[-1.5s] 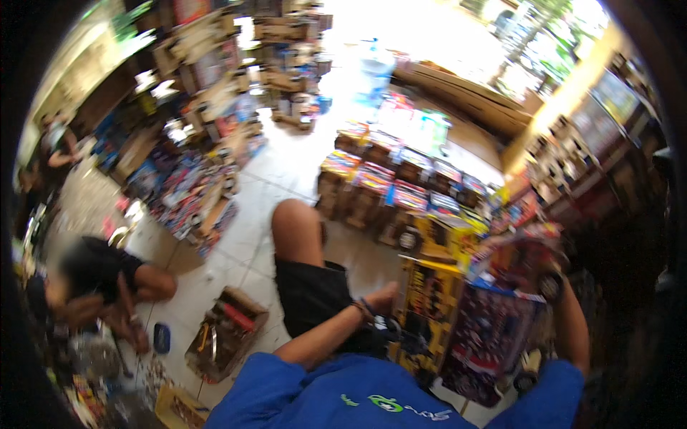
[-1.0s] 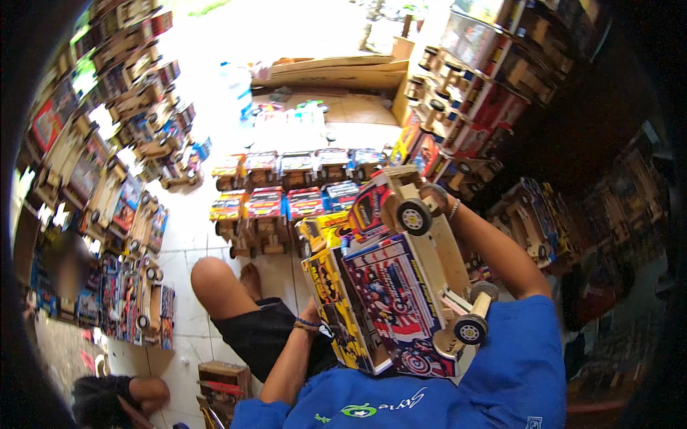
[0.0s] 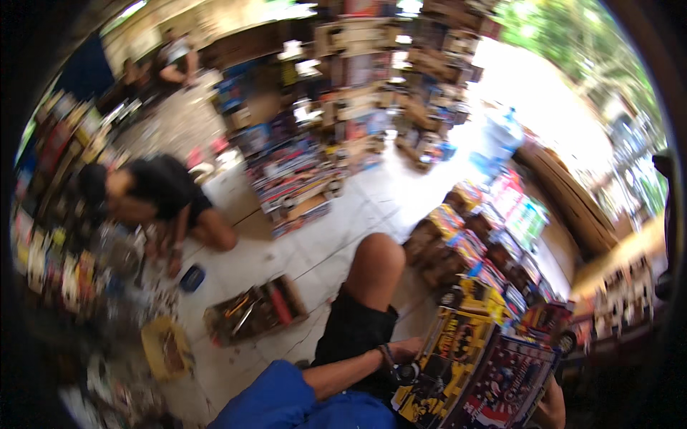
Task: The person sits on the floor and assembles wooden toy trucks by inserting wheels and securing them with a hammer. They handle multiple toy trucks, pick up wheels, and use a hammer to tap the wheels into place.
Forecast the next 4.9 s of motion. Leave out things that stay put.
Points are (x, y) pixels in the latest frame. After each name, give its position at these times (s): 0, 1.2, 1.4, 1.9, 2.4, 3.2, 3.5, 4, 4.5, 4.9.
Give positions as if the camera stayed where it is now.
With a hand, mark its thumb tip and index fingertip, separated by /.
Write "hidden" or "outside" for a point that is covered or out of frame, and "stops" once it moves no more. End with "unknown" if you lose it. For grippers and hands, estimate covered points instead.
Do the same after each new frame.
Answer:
yellow Batman toy truck: (451, 356) (384, 242) (355, 180) (342, 150) (388, 195) (386, 219) (392, 208) (405, 197) (419, 200) (420, 198)
red Captain America toy truck: (515, 370) (486, 249) (524, 220) (538, 163) (446, 154) (434, 181) (438, 171) stops
left hand: (435, 355)/(445, 351) (341, 256)/(344, 234) (317, 203)/(320, 193) (350, 185)/(348, 171) (384, 224)/(380, 210) (379, 245)/(369, 233) (381, 230)/(375, 222) (393, 223)/(390, 209) (404, 229)/(402, 212) (410, 227)/(405, 211)
right hand: (526, 390)/(532, 367) (495, 250)/(498, 227) (539, 244)/(548, 222) (529, 199)/(537, 180) (438, 170)/(445, 168) (425, 189)/(426, 195) (408, 188)/(408, 194) (454, 184)/(429, 154) (463, 183)/(435, 156) (460, 182)/(436, 152)

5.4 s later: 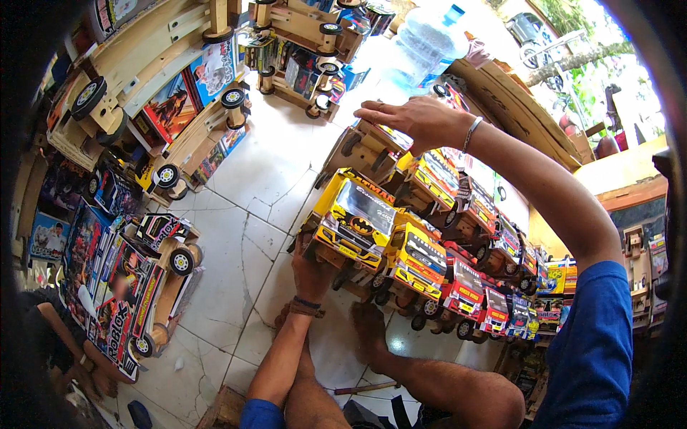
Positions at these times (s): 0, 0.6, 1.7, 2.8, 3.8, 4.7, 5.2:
blue toy truck: hidden hidden hidden (536, 371) (536, 371) (547, 366) (571, 393)
yellow Batman toy truck: hidden hidden hidden hidden (574, 384) (574, 387) (605, 405)
left hand: (342, 251)/(328, 231) (339, 258)/(323, 239) (334, 259)/(319, 246) (314, 351)/(308, 338) (531, 389)/(537, 384) (538, 391)/(549, 390) (565, 413)/(582, 412)
right hand: (419, 154)/(356, 109) (417, 148)/(355, 109) (376, 155)/(341, 138) (600, 385)/(604, 375) (524, 417)/(520, 417) (553, 403)/(559, 398) (584, 426)/(587, 420)

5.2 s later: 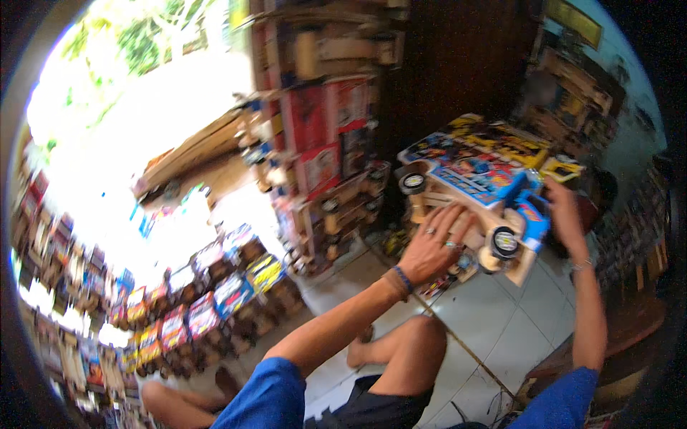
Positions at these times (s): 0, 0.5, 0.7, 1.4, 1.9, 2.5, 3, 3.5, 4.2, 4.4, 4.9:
blue toy truck: (478, 198) (370, 348) (331, 359) (302, 363) (287, 359) (288, 351) (280, 342) (278, 344) (272, 341) (270, 342) (265, 345)
yellow Batman toy truck: (513, 148) (348, 300) (322, 321) (342, 324) (337, 331) (325, 328) (305, 320) (295, 316) stops
left hand: (456, 249)/(473, 217) (359, 387)/(340, 367) (324, 386)/(313, 371) (300, 383)/(286, 368) (297, 377)/(282, 370) (304, 368)/(293, 361) (302, 360)/(287, 355) (300, 357)/(291, 352) (306, 356)/(296, 353) (305, 361)/(297, 361) (302, 374)/(293, 367)
right hand: (543, 192)/(539, 179) (391, 330)/(407, 317) (340, 338)/(351, 329) (330, 315)/(337, 307) (320, 297)/(325, 298) (322, 339)/(350, 301) (308, 334)/(324, 296) (294, 332)/(313, 292) (294, 317)/(315, 291) (297, 313)/(317, 290) (434, 245)/(437, 241)

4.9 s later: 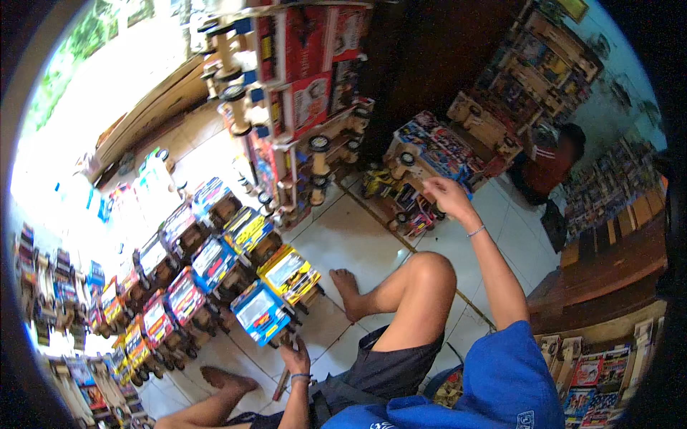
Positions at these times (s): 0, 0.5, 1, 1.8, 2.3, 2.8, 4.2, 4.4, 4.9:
blue toy truck: (427, 166) (428, 170) (425, 168) (510, 240) (435, 427) (309, 413) outside outside (190, 414)
red Captain America toy truck: (442, 139) (445, 142) (444, 139) (548, 154) (553, 394) (450, 420) (305, 416) (238, 329) (257, 350)
left hand: (298, 336)/(288, 331) (290, 339)/(284, 334) (298, 346)/(279, 338) (402, 382)/(402, 368) outside/(389, 421) (318, 396)/(317, 383) (246, 424)/(236, 416) outside/(190, 428) (221, 397)/(210, 403)
right hand: (426, 185)/(426, 181) (465, 177)/(467, 168) (464, 169)/(468, 160) (600, 238)/(600, 219) (502, 389)/(526, 355) (356, 411)/(381, 399) (390, 410)/(374, 392) (301, 375)/(270, 369) (276, 380)/(271, 372)

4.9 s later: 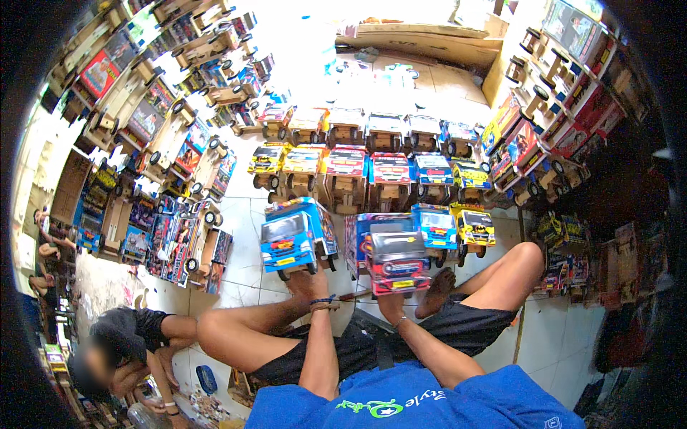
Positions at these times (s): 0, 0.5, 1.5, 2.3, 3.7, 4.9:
blue toy truck: (295, 238) (339, 233) (344, 222) stops
red Captain America toy truck: (389, 253) (382, 249) (390, 227) stops
yellow and blue Sonic toy truck: (558, 231) (558, 231) (558, 231) (558, 231) (632, 244) (454, 332)
red Captain America toy truck: (560, 270) (560, 270) (560, 270) (560, 270) (612, 304) (518, 319)
left hand: (316, 256)/(299, 253) (348, 261)/(335, 255) (341, 253)/(333, 248) (319, 284)/(314, 266) (401, 304)/(397, 293) (461, 294)/(470, 287)
right hand: (374, 286)/(376, 277) (378, 272)/(383, 262) (411, 293)/(407, 291) (567, 261)/(559, 247) (629, 296)/(634, 283) (550, 242)/(535, 238)

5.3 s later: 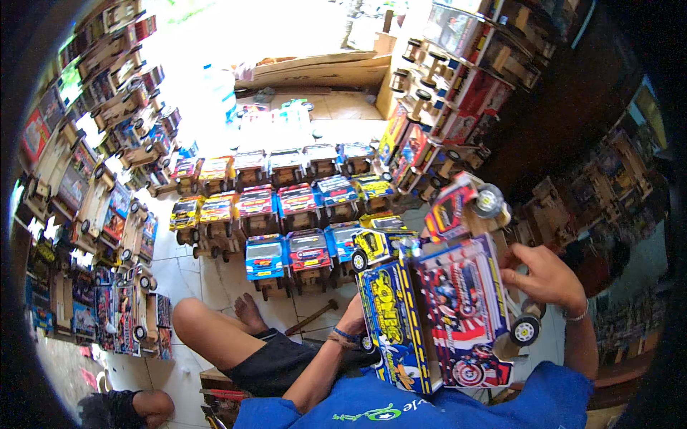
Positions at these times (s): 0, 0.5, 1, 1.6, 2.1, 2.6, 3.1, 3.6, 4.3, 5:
yellow and blue Sonic toy truck: (392, 316) (388, 308) (179, 289) (151, 289) (197, 292) (197, 276) (194, 275) (192, 277) (194, 268) (194, 268)
red Captain America toy truck: (467, 295) (465, 292) (238, 255) (187, 258) (223, 270) (221, 262) stops
hammer: (312, 317) (312, 317) (312, 317) (312, 317) (312, 317) (312, 317) (312, 317) (312, 317) (335, 313) hidden
left hand: (382, 291)/(390, 283) (373, 304)/(381, 291) (161, 306)/(150, 289) (171, 317)/(158, 312) (211, 303)/(203, 298) (215, 294)/(209, 290) (212, 295)/(206, 291) (211, 293)/(205, 290) (213, 307)/(209, 306) (218, 395)/(221, 398)
right hand: (507, 265)/(512, 263) (497, 272)/(490, 262) (276, 215)/(290, 195) (211, 288)/(221, 273) (240, 308)/(253, 299) (241, 305)/(252, 295) (258, 323)/(261, 308) (313, 332)/(317, 324) (332, 308)/(332, 314) (336, 301)/(338, 312)

